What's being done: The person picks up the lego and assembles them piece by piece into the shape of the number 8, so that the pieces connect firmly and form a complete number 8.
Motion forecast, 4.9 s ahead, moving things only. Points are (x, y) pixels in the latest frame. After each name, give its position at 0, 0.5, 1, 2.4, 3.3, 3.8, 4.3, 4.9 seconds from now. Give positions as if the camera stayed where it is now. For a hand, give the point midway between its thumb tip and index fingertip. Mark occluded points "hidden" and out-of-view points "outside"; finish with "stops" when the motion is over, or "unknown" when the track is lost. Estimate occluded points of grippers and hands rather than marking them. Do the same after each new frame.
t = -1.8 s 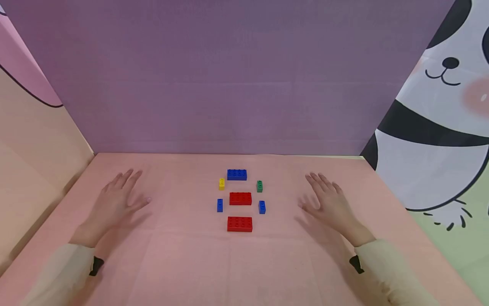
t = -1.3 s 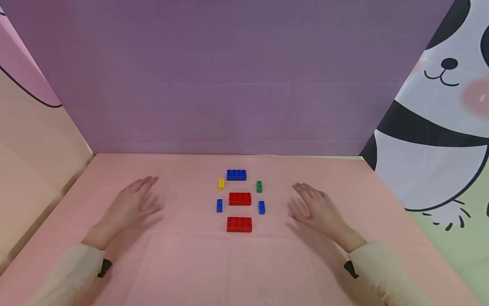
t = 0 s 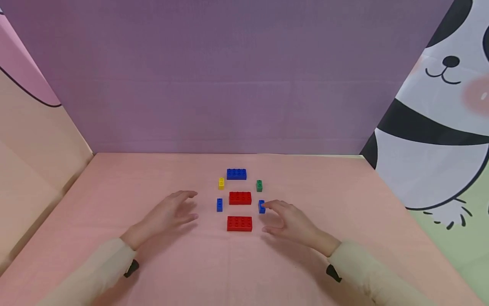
small blue lego brick: (219, 205) (219, 205) (219, 205) (219, 205) (219, 200) (223, 205) (228, 215) (230, 218)
left hand: (209, 203) (218, 201) (225, 200) (231, 203) (231, 199) (234, 205) (239, 214) (241, 217)
right hand: (271, 215) (263, 217) (259, 220) stops

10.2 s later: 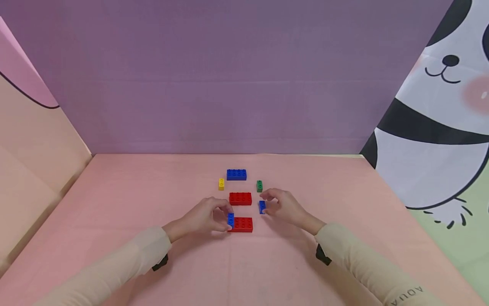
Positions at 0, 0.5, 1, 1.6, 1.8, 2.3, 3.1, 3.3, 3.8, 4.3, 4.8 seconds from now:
small blue lego brick: (262, 207) (262, 207) (263, 207) (262, 205) (262, 203) (258, 210) (251, 220) stops
right hand: (271, 202) (270, 205) (270, 205) (270, 203) (270, 201) (266, 208) (259, 218) stops

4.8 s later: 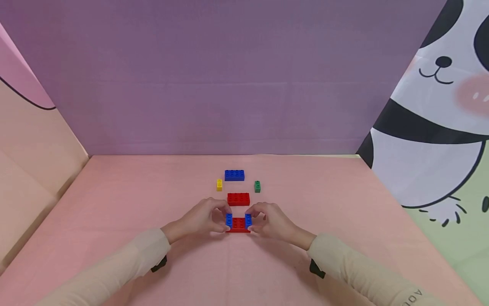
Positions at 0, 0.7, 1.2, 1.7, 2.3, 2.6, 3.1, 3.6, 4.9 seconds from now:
left hand: (240, 220) (240, 220) (240, 220) (240, 220) (238, 213) (238, 204) (239, 197) stops

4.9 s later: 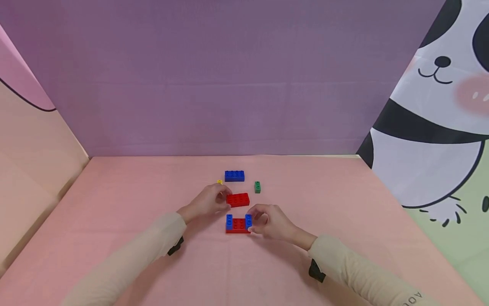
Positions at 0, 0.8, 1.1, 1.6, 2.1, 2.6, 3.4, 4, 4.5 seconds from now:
large red lego brick: (238, 200) (237, 197) (236, 198) (236, 207) (238, 215) stops
left hand: (241, 199) (239, 197) (237, 198) (238, 206) (239, 213) stops

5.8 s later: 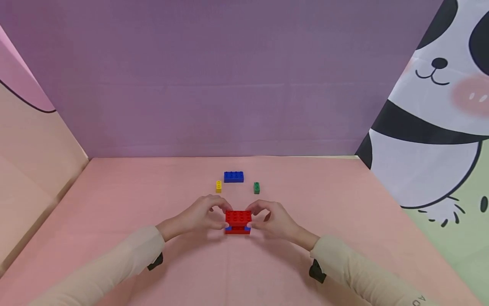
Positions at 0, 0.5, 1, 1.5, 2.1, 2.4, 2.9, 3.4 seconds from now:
left hand: (240, 216) (240, 216) (238, 213) (232, 197) (228, 184) stops

